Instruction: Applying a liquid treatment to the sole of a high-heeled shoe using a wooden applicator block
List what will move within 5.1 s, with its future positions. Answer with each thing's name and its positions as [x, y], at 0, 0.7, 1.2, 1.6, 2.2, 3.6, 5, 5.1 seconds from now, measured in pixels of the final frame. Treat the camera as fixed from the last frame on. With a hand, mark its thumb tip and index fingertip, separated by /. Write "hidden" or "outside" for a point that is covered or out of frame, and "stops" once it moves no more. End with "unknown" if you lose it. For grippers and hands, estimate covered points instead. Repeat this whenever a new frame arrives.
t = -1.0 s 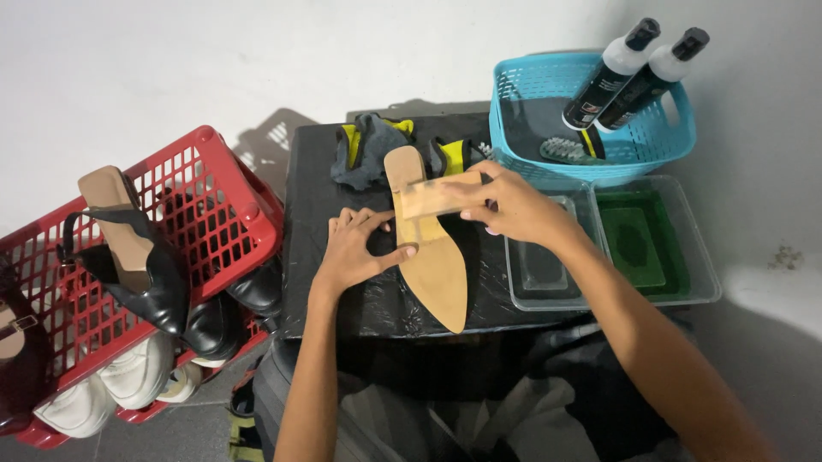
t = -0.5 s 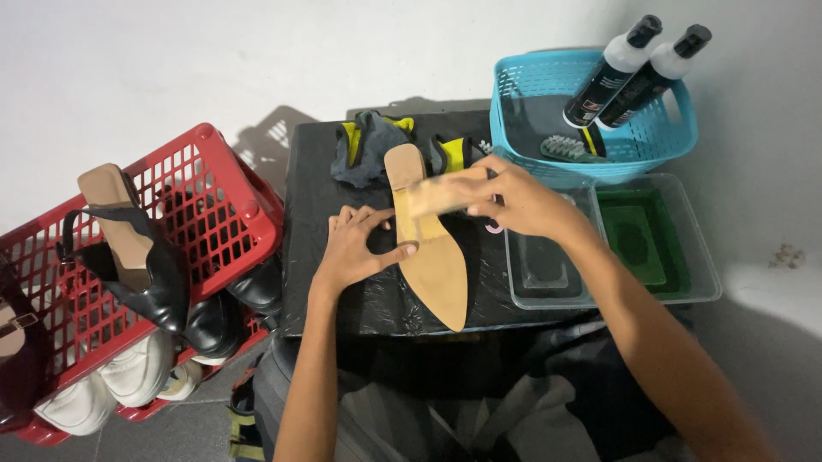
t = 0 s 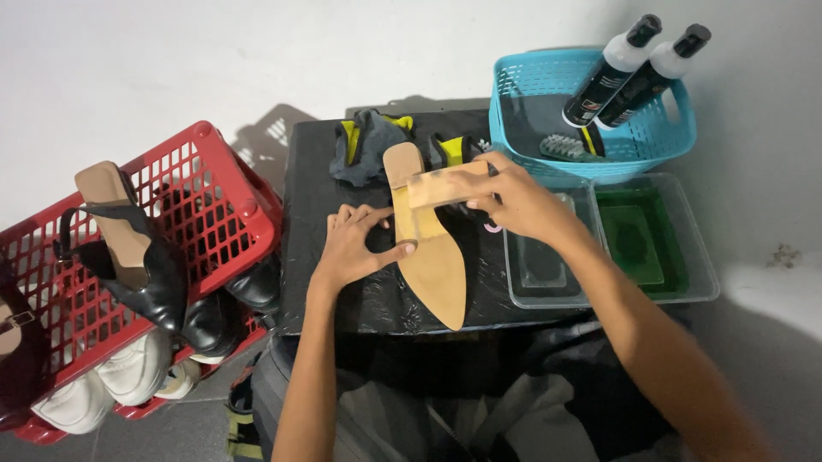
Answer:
wooden applicator block: [448, 185] [424, 198] [429, 190] [426, 202] stops
right hand: [471, 203]/[456, 202] [445, 215]/[420, 197] [449, 214]/[423, 191] [450, 214]/[431, 203] [451, 213]/[442, 206] [449, 213]/[434, 202] [445, 222]/[441, 204] [444, 220]/[442, 202]

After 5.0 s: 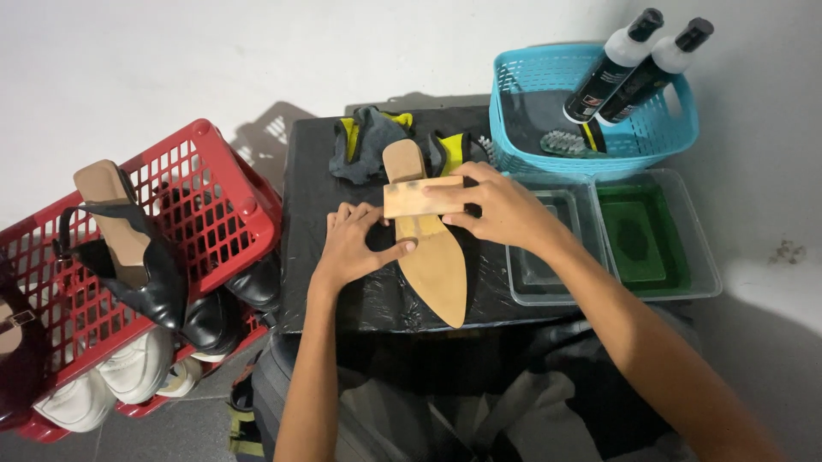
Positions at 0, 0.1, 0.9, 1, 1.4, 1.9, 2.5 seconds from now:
left hand: [412, 250]/[392, 219] [413, 248]/[392, 217] [412, 251]/[393, 219] [413, 252]/[392, 220] [410, 251]/[389, 222] [393, 230]/[394, 216] [392, 224]/[396, 211]

